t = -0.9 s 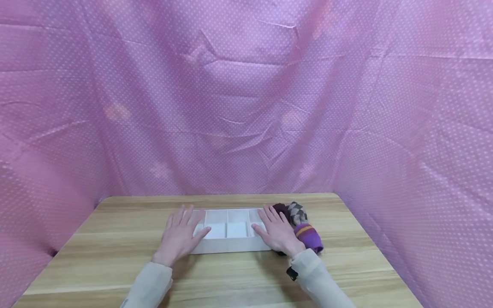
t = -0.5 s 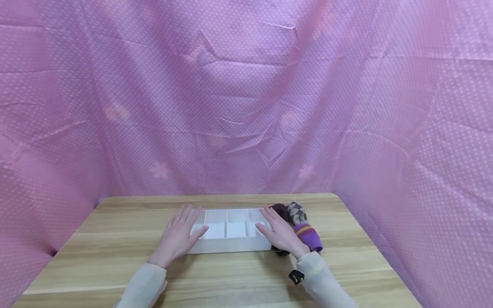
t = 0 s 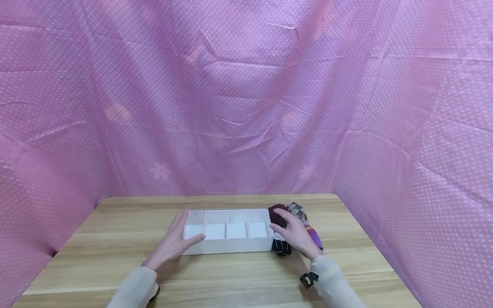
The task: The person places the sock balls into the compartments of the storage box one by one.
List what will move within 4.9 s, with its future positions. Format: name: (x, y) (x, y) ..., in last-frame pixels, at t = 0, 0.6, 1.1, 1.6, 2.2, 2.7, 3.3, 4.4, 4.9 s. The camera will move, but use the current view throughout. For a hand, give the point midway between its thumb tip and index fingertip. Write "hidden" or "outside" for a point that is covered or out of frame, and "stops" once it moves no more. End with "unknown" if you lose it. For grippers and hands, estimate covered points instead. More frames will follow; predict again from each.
purple sock ball with orange stripe: (312, 237) (312, 237) (312, 237) (312, 237) (309, 241) (308, 241) (303, 231) (279, 221) (265, 220)
left hand: (192, 220) (184, 225) (182, 228) (180, 228) (181, 231) stops
right hand: (269, 216) (283, 218) (296, 223) (301, 229) (302, 231) (303, 230) (301, 221) (276, 211) (261, 210)

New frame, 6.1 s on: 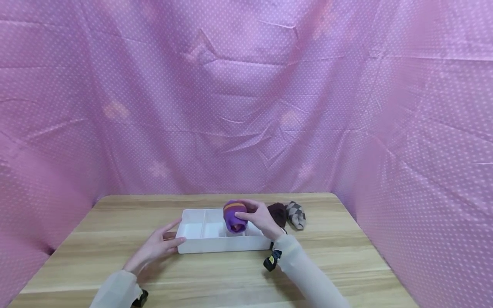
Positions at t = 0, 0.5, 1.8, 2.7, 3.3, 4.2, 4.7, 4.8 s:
purple sock ball with orange stripe: (235, 216) (223, 219) (198, 216) (192, 221) stops
right hand: (233, 207) (220, 210) (195, 206) (186, 213) (187, 213) (196, 212) (225, 213) (233, 212)

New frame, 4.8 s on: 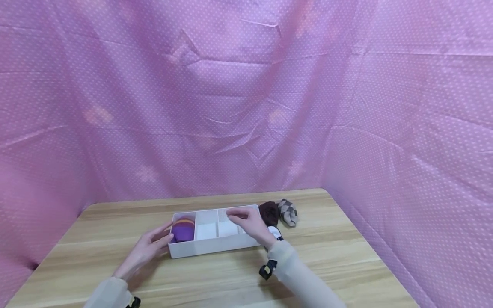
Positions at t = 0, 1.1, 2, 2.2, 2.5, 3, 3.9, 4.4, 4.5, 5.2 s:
black and white striped sock ball: (276, 236) (276, 236) (268, 234) (268, 235) (268, 234) (268, 234) (274, 226) (270, 218) (267, 217) (250, 211)
right hand: (225, 214) (262, 223) (261, 229) (261, 229) (261, 230) (261, 230) (267, 220) (264, 212) (262, 210) (247, 204)

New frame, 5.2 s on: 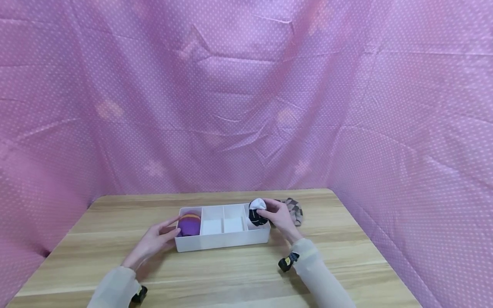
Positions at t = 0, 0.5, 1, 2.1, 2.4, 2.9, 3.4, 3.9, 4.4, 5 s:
black and white striped sock ball: (258, 212) (247, 212) (225, 212) (210, 219) (211, 219) (213, 220) (214, 222) (213, 226) stops
right hand: (255, 205) (243, 204) (223, 204) (205, 213) (207, 212) (208, 214) (208, 214) (212, 210) (225, 206) (248, 204)

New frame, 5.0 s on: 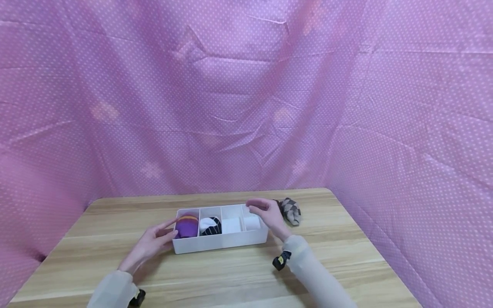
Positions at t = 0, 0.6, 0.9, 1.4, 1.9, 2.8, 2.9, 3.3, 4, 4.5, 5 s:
beige and brown argyle sock ball: (290, 211) (290, 211) (290, 211) (290, 211) (290, 211) (293, 213) (292, 213) (293, 214) (286, 206) (273, 205) (260, 207)
right hand: (245, 204) (266, 200) (274, 199) (284, 199) (286, 200) (283, 204) (283, 204) (284, 203) (281, 197) (269, 196) (257, 199)

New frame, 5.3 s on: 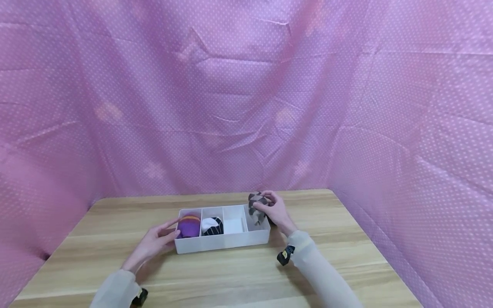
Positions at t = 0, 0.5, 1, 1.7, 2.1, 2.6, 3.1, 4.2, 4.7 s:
beige and brown argyle sock ball: (257, 208) (244, 212) (238, 212) (234, 217) (235, 221) stops
right hand: (254, 200) (239, 203) (233, 203) (226, 211) (226, 215) (225, 213) (234, 205) (254, 202) (262, 201)

